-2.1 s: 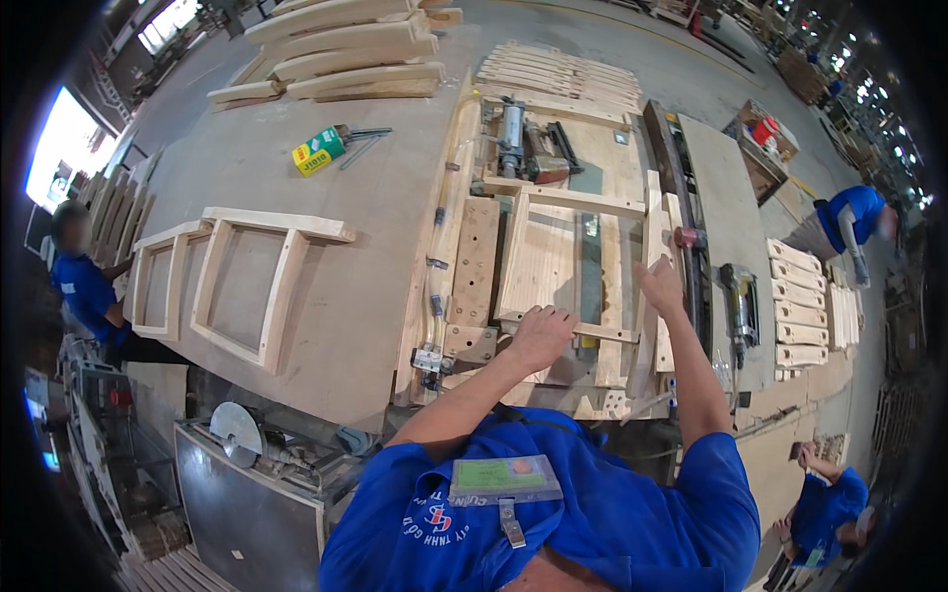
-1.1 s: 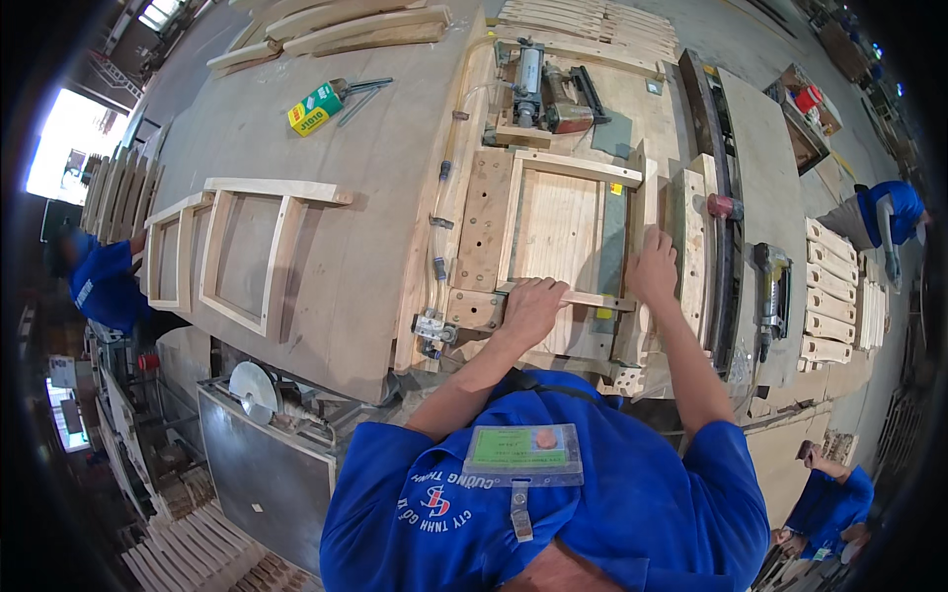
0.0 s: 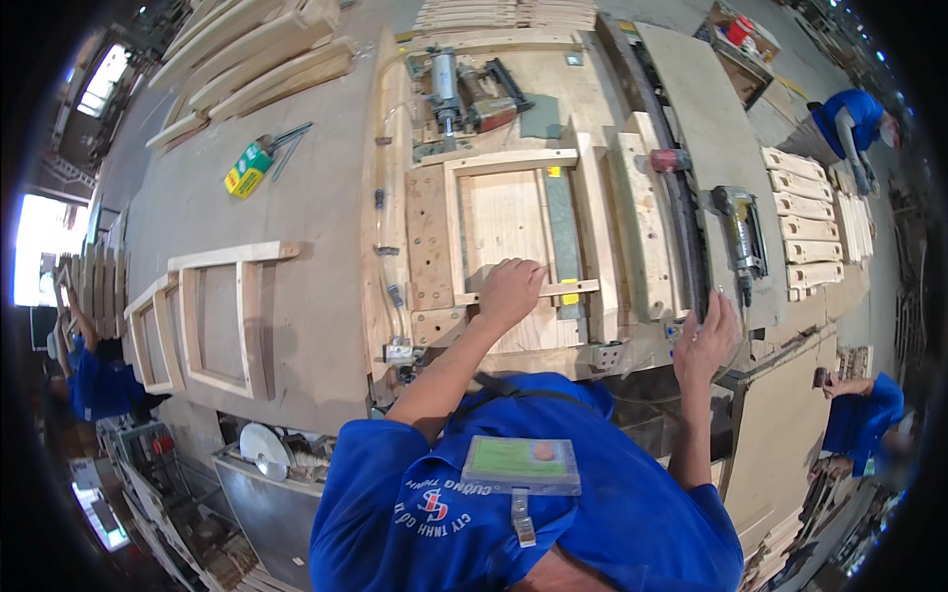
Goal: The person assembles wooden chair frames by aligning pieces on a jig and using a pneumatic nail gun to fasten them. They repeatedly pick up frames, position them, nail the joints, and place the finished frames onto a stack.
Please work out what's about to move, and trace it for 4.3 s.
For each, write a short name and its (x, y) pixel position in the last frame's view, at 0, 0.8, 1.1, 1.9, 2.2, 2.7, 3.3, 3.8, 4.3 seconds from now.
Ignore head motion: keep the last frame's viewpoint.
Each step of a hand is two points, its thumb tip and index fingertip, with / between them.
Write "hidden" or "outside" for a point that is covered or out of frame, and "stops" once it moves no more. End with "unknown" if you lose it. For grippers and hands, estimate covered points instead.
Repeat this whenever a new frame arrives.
red-headed mallet: (675, 181) (663, 179) (852, 410) (496, 150) (545, 103) (630, 159) stops
yellow-grey pneumatic nail gun: (742, 237) (742, 237) (742, 237) (742, 237) (742, 237) (742, 237) (751, 226) (639, 301) (628, 297)
left hand: (543, 270)/(537, 271) (540, 266)/(535, 267) (542, 267)/(538, 268) (547, 270)/(542, 272) (547, 267)/(537, 272) (578, 281)/(568, 287) (598, 309)/(595, 301) (627, 326)/(619, 340) (621, 321)/(607, 336)
right hand: (695, 315)/(716, 291) (668, 234)/(656, 245) (760, 381)/(738, 349) (518, 194)/(531, 204) (566, 170)/(570, 198) (634, 219)/(647, 206) (745, 230)/(761, 213) (626, 309)/(628, 311) (615, 310)/(622, 305)

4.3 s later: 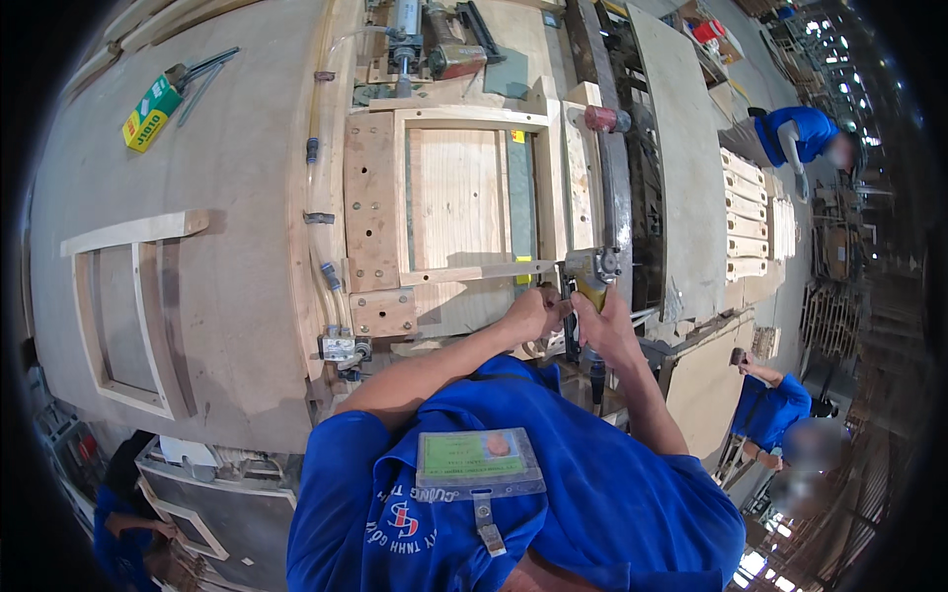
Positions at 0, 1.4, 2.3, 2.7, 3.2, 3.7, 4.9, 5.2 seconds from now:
yellow-grey pneumatic nail gun: (590, 284) (441, 106) (449, 252) (433, 263) (586, 233) (697, 234) (695, 251) (695, 251)
left hand: (573, 304)/(556, 317) (474, 133)/(471, 137) (488, 261)/(497, 255) (483, 260)/(495, 252) (424, 297)/(426, 284) (432, 323)/(422, 317) (499, 280)/(497, 260) (499, 281)/(496, 260)
right hand: (576, 297)/(580, 290) (451, 123)/(463, 111) (461, 274)/(444, 249) (455, 275)/(432, 258) (587, 245)/(588, 236) (689, 235)/(706, 215) (675, 288)/(665, 278) (568, 238)/(579, 214)

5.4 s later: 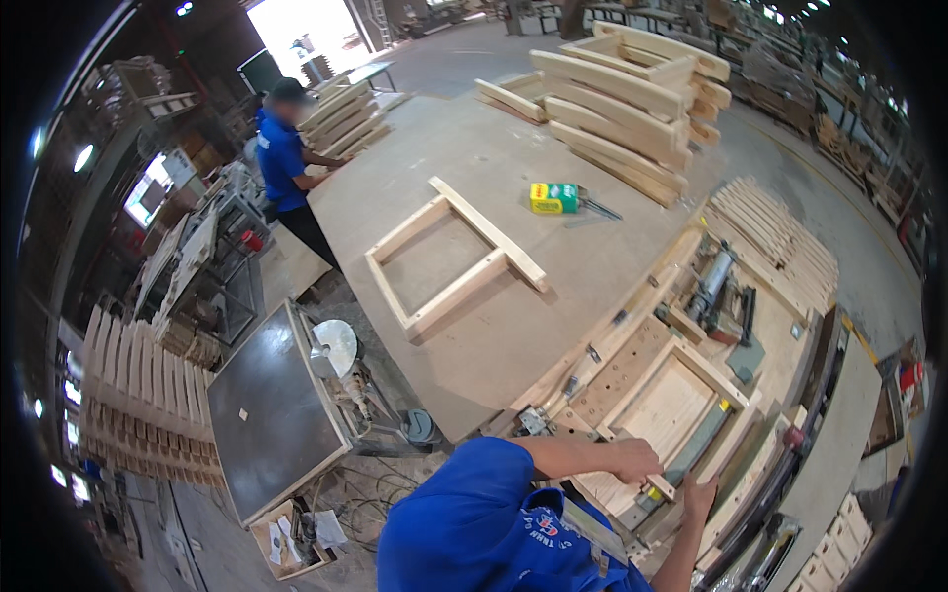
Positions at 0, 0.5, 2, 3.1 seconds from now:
wooden chair frame: (678, 417) (736, 403) (455, 236) (450, 236)
left hand: (641, 485)/(650, 473) (699, 490)/(711, 470) (493, 269)/(478, 257) (483, 282)/(465, 270)
right hand: (688, 472)/(715, 467) (771, 468)/(798, 449) (662, 490)/(677, 474) (600, 555)/(617, 535)

